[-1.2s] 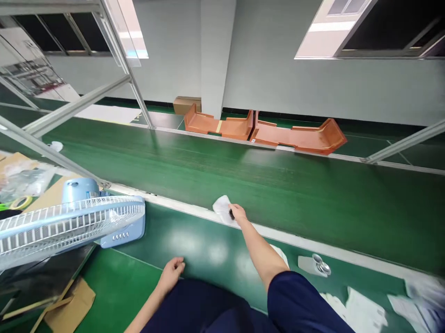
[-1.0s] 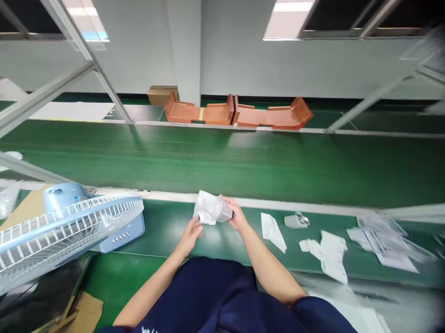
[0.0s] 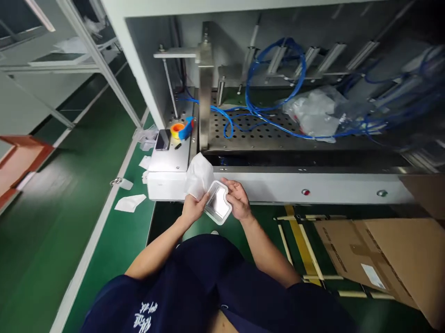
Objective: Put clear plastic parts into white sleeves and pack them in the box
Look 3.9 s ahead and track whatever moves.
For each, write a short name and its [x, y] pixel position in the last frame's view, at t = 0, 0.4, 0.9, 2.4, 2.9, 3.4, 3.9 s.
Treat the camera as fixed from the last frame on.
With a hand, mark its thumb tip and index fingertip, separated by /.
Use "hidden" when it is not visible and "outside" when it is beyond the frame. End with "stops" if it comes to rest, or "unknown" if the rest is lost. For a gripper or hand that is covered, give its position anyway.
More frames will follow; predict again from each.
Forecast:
white sleeve: [199, 176] [273, 166] [280, 164] [303, 166] [303, 166] [289, 190] [274, 217]
clear plastic part: [218, 203] [274, 202] [372, 159] outside outside stops
left hand: [210, 193]/[207, 192] [269, 183]/[264, 184] [269, 167]/[271, 165] [305, 171]/[300, 178] [305, 172]/[301, 177] unknown
right hand: [226, 196]/[226, 185] [281, 204]/[281, 185] [365, 175]/[390, 167] outside outside [437, 173]/[427, 171] [373, 194]/[380, 188]

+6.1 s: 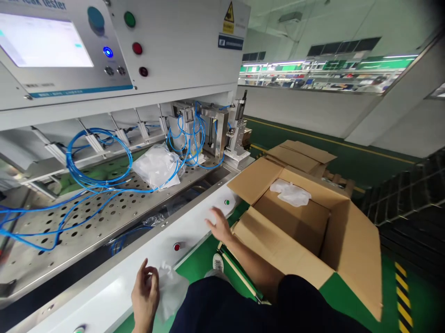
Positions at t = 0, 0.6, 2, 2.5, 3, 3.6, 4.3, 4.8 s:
white sleeve: [170, 289] [186, 270] [178, 255] [181, 254] [187, 251] [213, 230] [217, 226] [219, 227]
left hand: [156, 268]/[147, 259] [173, 264]/[171, 256] [155, 250]/[161, 249] unknown
right hand: [205, 219]/[208, 208] [181, 248]/[191, 253] [188, 231]/[191, 235] [192, 236]/[196, 241] [199, 234]/[196, 229] [230, 204]/[228, 208] [231, 203]/[227, 207] unknown

